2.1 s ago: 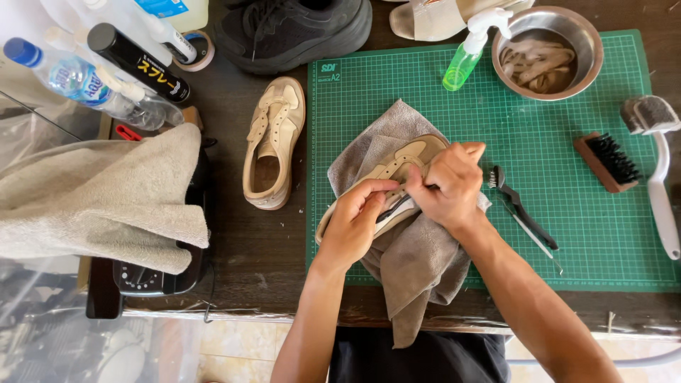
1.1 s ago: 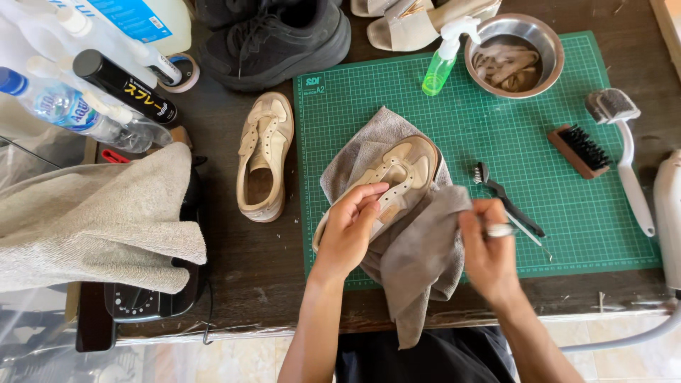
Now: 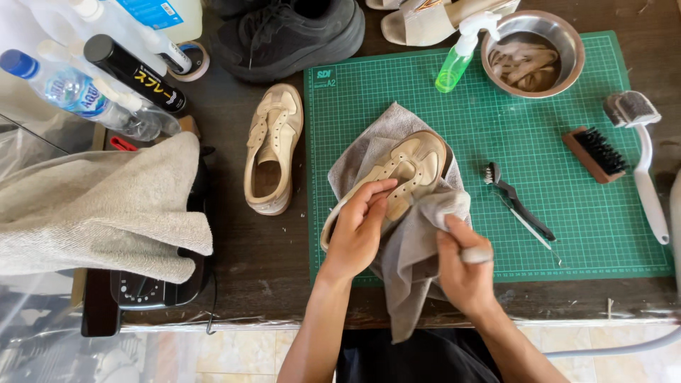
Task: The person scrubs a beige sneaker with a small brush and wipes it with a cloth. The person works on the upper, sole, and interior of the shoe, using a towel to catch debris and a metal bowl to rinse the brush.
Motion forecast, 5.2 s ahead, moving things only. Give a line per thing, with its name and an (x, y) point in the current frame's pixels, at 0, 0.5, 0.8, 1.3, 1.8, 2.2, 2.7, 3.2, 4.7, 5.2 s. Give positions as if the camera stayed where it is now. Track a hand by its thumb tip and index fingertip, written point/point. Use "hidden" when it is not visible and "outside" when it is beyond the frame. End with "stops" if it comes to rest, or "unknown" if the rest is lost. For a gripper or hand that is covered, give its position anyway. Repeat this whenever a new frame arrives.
grey-brown cloth: (413, 229) (417, 226) (416, 225) (419, 224) (420, 217) (419, 218) (417, 218) (414, 219) (428, 228) (428, 228)
black toothbrush with white bristles: (472, 254) (433, 277) (415, 282) (431, 256) (403, 251) (401, 255) (411, 280) (403, 276) (596, 111) (575, 62)
left hand: (383, 199)/(397, 181) (381, 197)/(397, 176) (382, 195)/(396, 175) (401, 206)/(408, 186) (388, 197)/(406, 182) (383, 202)/(400, 180) (380, 193)/(395, 167) (378, 194)/(392, 172) (381, 190)/(374, 170) (377, 186)/(376, 164)
right hand: (441, 229)/(431, 243) (421, 243)/(409, 248) (417, 262)/(400, 267) (428, 236)/(422, 226) (407, 240)/(396, 227) (401, 244)/(390, 233) (412, 258)/(392, 255) (410, 269)/(394, 247) (607, 134)/(605, 124) (576, 57)/(580, 55)

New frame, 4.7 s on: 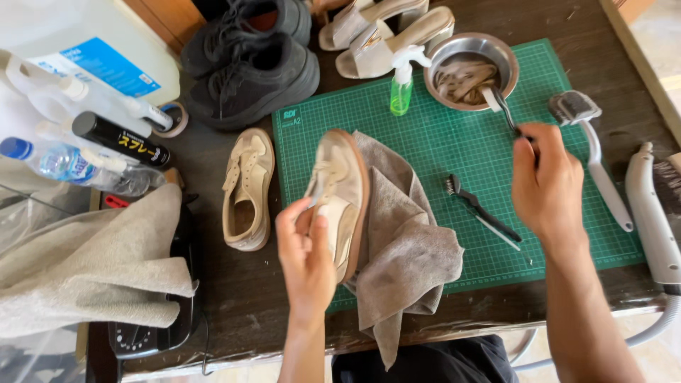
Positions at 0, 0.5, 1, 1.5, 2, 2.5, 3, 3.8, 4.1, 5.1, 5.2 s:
beige sneaker: (337, 204) (351, 205) (353, 199) (346, 206) (339, 206) (342, 205) (341, 202) (340, 202) (338, 206) (337, 201) (331, 204)
black toothbrush with white bristles: (512, 122) (500, 78) (511, 57) (401, 191) (349, 223) (355, 223) (350, 231) (346, 230) (354, 215) (359, 201) (381, 186)
left hand: (323, 218)/(315, 201) (325, 214)/(326, 194) (342, 205)/(347, 190) (332, 210)/(337, 189) (331, 209)/(335, 188) (336, 210)/(339, 187) (338, 209)/(341, 184) (337, 207)/(340, 183) (336, 207)/(338, 183) (331, 204)/(334, 182) (318, 210)/(318, 187)
right hand: (524, 142)/(523, 133) (498, 75)/(503, 72) (519, 74)/(514, 70) (401, 198)/(418, 185) (346, 229)/(359, 216) (342, 207)/(365, 206) (342, 200)/(364, 209) (342, 194)/(358, 207) (354, 179)/(368, 192) (356, 173)/(377, 182) (380, 156)/(402, 172)

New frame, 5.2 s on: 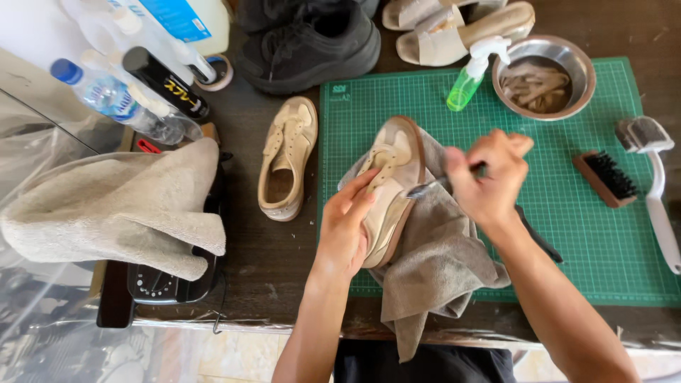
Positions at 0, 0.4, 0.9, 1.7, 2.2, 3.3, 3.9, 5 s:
beige sneaker: (389, 189) (386, 181) (386, 209) (374, 214) (374, 219) (380, 230) (380, 231) (378, 223)
black toothbrush with white bristles: (443, 181) (469, 216) (446, 247) (419, 241) (415, 245) (424, 246) (422, 256) (418, 243)
left hand: (377, 193)/(377, 169) (391, 200)/(374, 174) (403, 238)/(391, 209) (398, 246)/(398, 229) (398, 251)/(394, 253) (410, 255)/(410, 250) (409, 259)/(401, 233) (407, 249)/(409, 229)
right hand: (450, 149)/(470, 170) (493, 213)/(468, 208) (455, 258)/(452, 243) (429, 247)/(424, 241) (426, 251)/(422, 243) (436, 253)/(429, 247) (434, 264)/(429, 254) (429, 243)/(423, 239)

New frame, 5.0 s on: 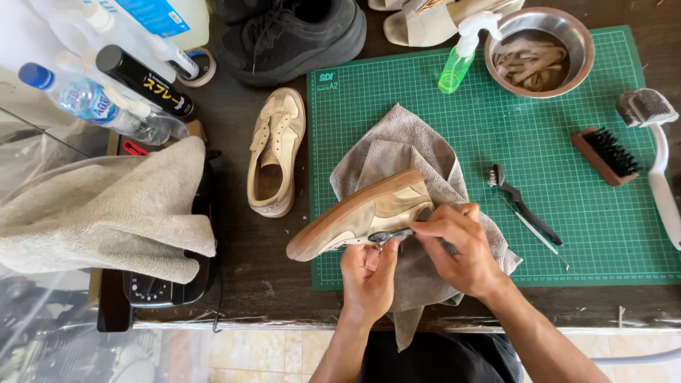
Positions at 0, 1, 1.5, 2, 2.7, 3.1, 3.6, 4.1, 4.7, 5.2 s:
black toothbrush with white bristles: (406, 233) (404, 234) (412, 229) (426, 228) (418, 226) (433, 216) (437, 214) (434, 209) (432, 212) (445, 209)
left hand: (394, 240)/(397, 220) (397, 243)/(393, 222) (389, 245)/(385, 240) (392, 244)/(385, 217) (390, 246)/(383, 229) (392, 248)/(385, 226) (394, 242)/(380, 217) (393, 234)/(388, 227) (385, 235)/(374, 231) (389, 243)/(368, 231)
right hand: (419, 232)/(411, 229) (417, 234)/(411, 232) (425, 236)/(419, 228) (437, 235)/(431, 230) (431, 230)/(425, 222) (447, 217)/(440, 212) (448, 214)/(440, 212) (435, 216)/(436, 206) (433, 214)/(437, 208) (443, 181)/(462, 199)

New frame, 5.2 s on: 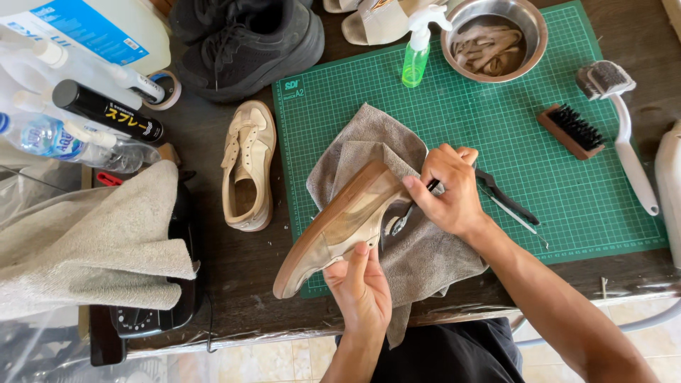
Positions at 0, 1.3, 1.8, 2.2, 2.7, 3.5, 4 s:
beige sneaker: (340, 228) (360, 221) (355, 231) (355, 230) (350, 231) stops
black toothbrush with white bristles: (413, 205) (422, 186) (419, 187) (414, 189) (413, 189) (411, 188) (406, 194)
left hand: (363, 246)/(340, 236) (391, 235)/(357, 202) (387, 242)/(348, 212) (389, 237)/(356, 213) (376, 243)/(347, 222) (373, 245)/(339, 228) (377, 245)/(341, 223)
right hand: (406, 178)/(429, 193) (424, 157)/(435, 173) (425, 158)/(437, 176) (420, 164)/(425, 181) (419, 159)/(432, 178) (421, 161)/(430, 178) (414, 169)/(422, 186)

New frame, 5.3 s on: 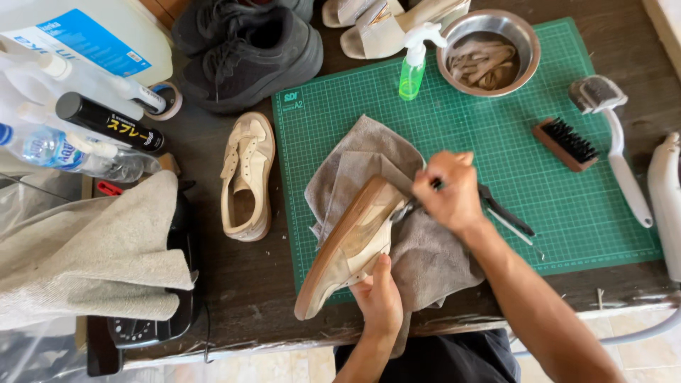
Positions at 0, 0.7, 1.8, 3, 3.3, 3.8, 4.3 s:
black toothbrush with white bristles: (415, 200) (411, 203) (411, 196) (412, 195) (401, 212) (395, 221) (398, 218)
left hand: (382, 257)/(357, 235) (377, 255)/(351, 233) (374, 256)/(350, 235) (376, 256)/(342, 232) (378, 256)/(344, 233) stops
right hand: (423, 174)/(432, 191) (418, 174)/(428, 193) (419, 169)/(427, 188) (417, 169)/(433, 184) (410, 185)/(419, 201) (396, 189)/(415, 205) (405, 188)/(415, 206)

